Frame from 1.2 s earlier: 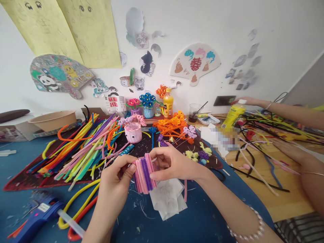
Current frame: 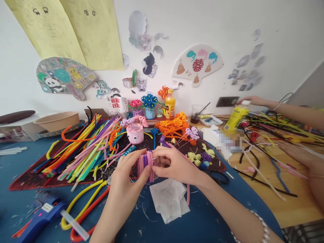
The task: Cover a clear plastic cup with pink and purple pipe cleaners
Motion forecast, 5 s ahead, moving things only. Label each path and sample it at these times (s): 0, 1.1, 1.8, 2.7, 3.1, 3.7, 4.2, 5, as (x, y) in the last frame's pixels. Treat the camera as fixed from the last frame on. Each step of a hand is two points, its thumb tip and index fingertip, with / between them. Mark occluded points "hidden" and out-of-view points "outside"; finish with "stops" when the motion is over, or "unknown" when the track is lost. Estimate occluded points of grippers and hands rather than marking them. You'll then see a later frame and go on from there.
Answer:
left hand: (149, 165)/(147, 152) (148, 172)/(147, 149) (148, 167)/(145, 153) (146, 166)/(147, 158) (146, 166)/(147, 163) (145, 167)/(145, 163) (145, 166)/(145, 163) (146, 164)/(145, 155)
right hand: (151, 171)/(150, 168) (152, 183)/(148, 171) (150, 164)/(148, 150) (148, 165)/(143, 158) (148, 167)/(142, 158) (148, 169)/(142, 159) (148, 170)/(142, 160) (149, 167)/(145, 152)

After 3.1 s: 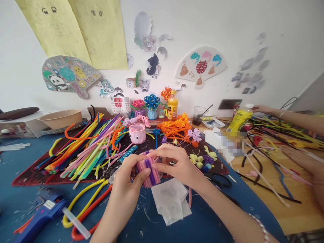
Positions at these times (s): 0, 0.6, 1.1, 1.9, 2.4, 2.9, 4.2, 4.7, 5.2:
plastic cup covered with pink and purple pipe cleaners: (148, 169) (148, 170) (148, 169) (150, 169) (150, 175) (149, 174) (139, 160) stops
left hand: (149, 166)/(150, 163) (148, 167)/(148, 163) (148, 166)/(148, 163) (149, 164)/(148, 155) (151, 168)/(145, 178) (148, 169)/(145, 176) (135, 162)/(132, 163) (133, 163)/(131, 164) (134, 163)/(131, 166)
right hand: (152, 167)/(146, 157) (151, 169)/(145, 159) (152, 169)/(146, 159) (152, 167)/(148, 152) (154, 173)/(150, 162) (152, 176)/(146, 163) (150, 169)/(153, 168) (151, 166)/(154, 170) (152, 166)/(156, 171)

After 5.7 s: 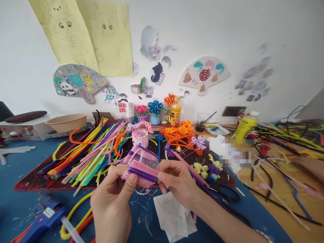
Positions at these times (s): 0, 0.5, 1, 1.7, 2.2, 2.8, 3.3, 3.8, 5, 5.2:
plastic cup covered with pink and purple pipe cleaners: (142, 167) (143, 171) (155, 185) (153, 184) (153, 184) (146, 175) (143, 172) (142, 172) (153, 189) (152, 184)
left hand: (139, 172)/(135, 175) (139, 173)/(136, 174) (156, 177)/(153, 188) (154, 178)/(151, 187) (155, 178)/(151, 187) (145, 171)/(142, 174) (139, 171)/(137, 173) (138, 170)/(135, 175) (157, 177)/(152, 187) (153, 171)/(149, 163)
right hand: (157, 177)/(160, 181) (156, 176)/(163, 185) (156, 176)/(153, 170) (156, 177)/(154, 171) (156, 180)/(153, 168) (155, 173)/(163, 180) (155, 184)/(157, 183) (154, 181)/(156, 184) (160, 199)/(161, 181) (161, 191)/(161, 177)

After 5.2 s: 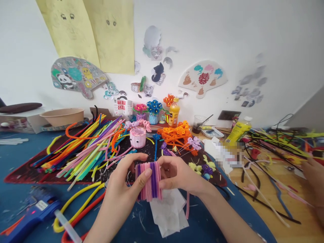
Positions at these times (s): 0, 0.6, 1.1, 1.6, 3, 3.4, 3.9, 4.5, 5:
plastic cup covered with pink and purple pipe cleaners: (148, 180) (150, 173) (149, 173) (148, 175) (153, 154) (152, 153) stops
pink pipe cleaner: (187, 167) (187, 167) (187, 167) (187, 167) (187, 167) (187, 167) (179, 160) (188, 152) (149, 153)
left hand: (150, 167)/(147, 160) (152, 169)/(144, 153) (151, 167)/(140, 151) (151, 166)/(137, 150) (153, 156)/(138, 138) (151, 159)/(143, 139) (156, 157)/(160, 154) (164, 166)/(168, 164) (152, 151)/(152, 154)
right hand: (158, 186)/(158, 174) (160, 181)/(161, 169) (158, 196)/(158, 168) (162, 177)/(157, 169) (185, 141)/(183, 139) (189, 161)/(185, 160) (184, 164)/(183, 166) (190, 158)/(188, 160) (164, 150)/(162, 147)

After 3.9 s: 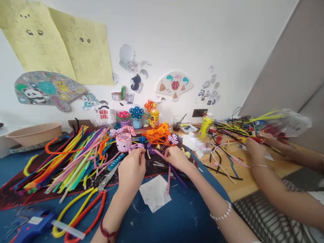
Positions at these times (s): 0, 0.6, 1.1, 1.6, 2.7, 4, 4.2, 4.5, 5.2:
pink pipe cleaner: (161, 155) (166, 147) (135, 150) (138, 154) (150, 156) (149, 153) stops
left hand: (141, 156)/(145, 153) (149, 161)/(152, 160) (136, 150)/(137, 153) (137, 152)/(141, 156) (149, 162)/(149, 178) (148, 161)/(147, 156) (147, 161)/(146, 155) (145, 163)/(147, 156) (145, 164)/(147, 157)
right hand: (166, 159)/(166, 160) (169, 153)/(168, 154) (145, 148)/(144, 147) (148, 144)/(146, 150) (148, 149)/(144, 155) (148, 146)/(148, 152) (149, 144)/(148, 152) (150, 144)/(149, 151) (153, 142)/(153, 151)

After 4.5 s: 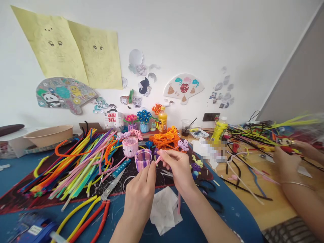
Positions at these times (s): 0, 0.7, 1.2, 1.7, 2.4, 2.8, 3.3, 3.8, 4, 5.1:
pink pipe cleaner: (158, 161) (159, 161) (158, 160) (150, 162) (153, 171) (153, 174) (152, 171) (151, 172) (154, 176) (151, 173)
left hand: (153, 172)/(156, 163) (153, 173)/(155, 164) (148, 174)/(154, 166) (147, 163)/(148, 168) (150, 174)/(153, 170) (149, 174)/(154, 176) (147, 172)/(151, 173) (147, 173)/(151, 170) (150, 176)/(155, 176) (147, 173)/(149, 176)
right hand: (159, 150)/(157, 158) (162, 149)/(161, 159) (162, 149)/(161, 156) (155, 159)/(153, 159) (155, 173)/(155, 180) (156, 176)/(156, 183) (154, 174)/(155, 181) (151, 178)/(155, 184) (155, 181)/(157, 187) (148, 176)/(152, 181)

